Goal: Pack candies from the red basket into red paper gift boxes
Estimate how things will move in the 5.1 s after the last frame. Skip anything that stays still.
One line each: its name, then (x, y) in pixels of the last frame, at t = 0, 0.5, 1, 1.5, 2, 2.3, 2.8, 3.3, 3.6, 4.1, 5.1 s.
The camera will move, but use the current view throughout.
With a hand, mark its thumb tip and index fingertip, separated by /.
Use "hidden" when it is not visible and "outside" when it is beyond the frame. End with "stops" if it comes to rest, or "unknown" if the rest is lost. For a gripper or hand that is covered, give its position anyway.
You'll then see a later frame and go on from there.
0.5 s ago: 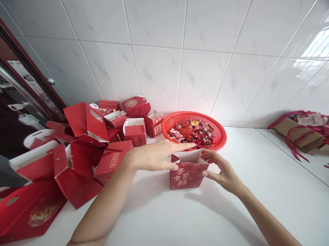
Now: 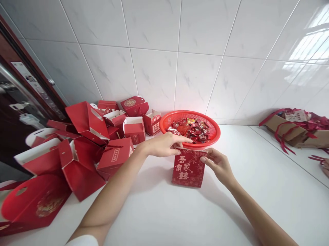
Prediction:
red floral gift bag with gold characters: (189, 168) (191, 166) (195, 164) (198, 166) (197, 165) (197, 165) (199, 166) (202, 165) (202, 165) (203, 166) (206, 164)
left hand: (179, 152)/(193, 142) (183, 148)/(194, 141) (186, 148)/(197, 142) (191, 152)/(197, 147) (191, 151)/(197, 147) (191, 155)/(195, 152) (192, 157)/(196, 153) (193, 154)/(194, 143) (190, 150)/(186, 157) (192, 154)/(191, 153) (195, 162)/(193, 151)
right hand: (200, 157)/(203, 159) (203, 154)/(201, 155) (204, 155)/(204, 157) (206, 155)/(206, 159) (205, 155)/(206, 159) (205, 155)/(202, 154) (208, 152)/(205, 159) (211, 152)/(210, 161) (211, 153)/(209, 161) (211, 154)/(207, 160) (214, 154)/(211, 157)

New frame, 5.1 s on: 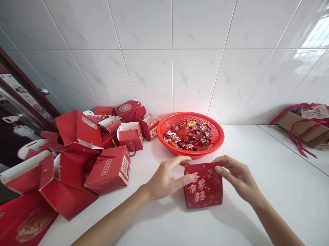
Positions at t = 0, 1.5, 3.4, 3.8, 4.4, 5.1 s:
red floral gift bag with gold characters: (204, 185) (296, 164) stops
plain red gift box with oval window: (79, 131) (79, 131) (79, 134) (111, 155) (170, 193) (183, 175)
left hand: (194, 175)/(192, 161) (191, 193)/(197, 196) (88, 129)/(80, 124) unknown
right hand: (216, 165)/(214, 168) (257, 147)/(255, 146) (183, 188)/(184, 198) (184, 186)/(181, 190) (190, 197)/(181, 174) (192, 182)/(190, 171)

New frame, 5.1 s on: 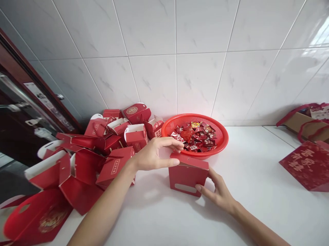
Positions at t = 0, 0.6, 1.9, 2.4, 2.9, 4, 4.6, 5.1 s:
plain red gift box with oval window: (188, 175) (188, 174) (188, 176) (187, 182) (200, 170) (188, 183) (187, 186) (187, 186)
left hand: (181, 160)/(184, 149) (181, 151)/(188, 159) unknown
right hand: (197, 182)/(194, 171) (197, 183)/(194, 169) (196, 161)/(193, 154) (197, 162)/(193, 156) (195, 162)/(193, 157) (200, 151)/(198, 148) (191, 152)/(190, 147) (192, 152)/(190, 151)

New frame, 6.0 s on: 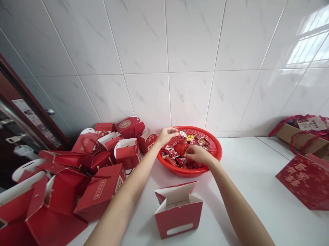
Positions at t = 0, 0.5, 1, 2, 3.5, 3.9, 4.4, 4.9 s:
small bunch of dark red wrapped candies: (181, 135) (189, 141) (196, 138) (207, 132) stops
left hand: (180, 134)/(179, 132) (179, 141)/(181, 138) (173, 155)/(177, 145) (174, 147)/(176, 142) (184, 142)/(182, 143) (184, 136)/(182, 142) (183, 145)/(180, 145) (191, 155)/(192, 151)
right hand: (184, 155)/(186, 155) (187, 139)/(190, 140) (194, 136)/(196, 136) (206, 129)/(208, 132) (209, 131)/(210, 133) stops

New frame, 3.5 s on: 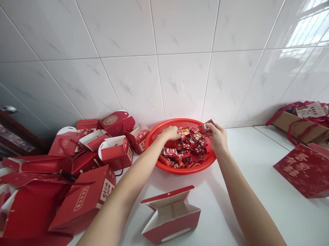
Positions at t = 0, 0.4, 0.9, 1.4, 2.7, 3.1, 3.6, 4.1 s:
left hand: (179, 136)/(177, 138) (179, 130)/(177, 137) (179, 140)/(175, 139) (187, 150)/(188, 146) (192, 152)/(192, 142) (183, 151)/(188, 142) (188, 148)/(189, 147) (192, 146)/(192, 144)

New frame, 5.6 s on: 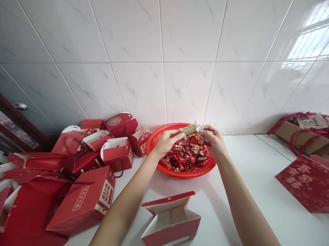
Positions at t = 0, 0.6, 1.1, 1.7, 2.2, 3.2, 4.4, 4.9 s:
yellow and white wrapped candy bar: (190, 129) (188, 131) (188, 132) (187, 133) (186, 133) (188, 134) (190, 137) (191, 141)
left hand: (187, 135)/(189, 135) (183, 133)/(187, 133) (182, 132)/(186, 136) (181, 133)/(180, 133) (181, 132)/(179, 133) (180, 137)/(180, 137) (170, 161)/(175, 157) (177, 145)/(169, 145)
right hand: (199, 130)/(202, 132) (193, 133)/(197, 132) (194, 134)/(197, 133) (193, 135)/(197, 134) (192, 136)/(197, 134) (193, 135)/(197, 133) (195, 135)/(199, 135) (195, 137)/(197, 137)

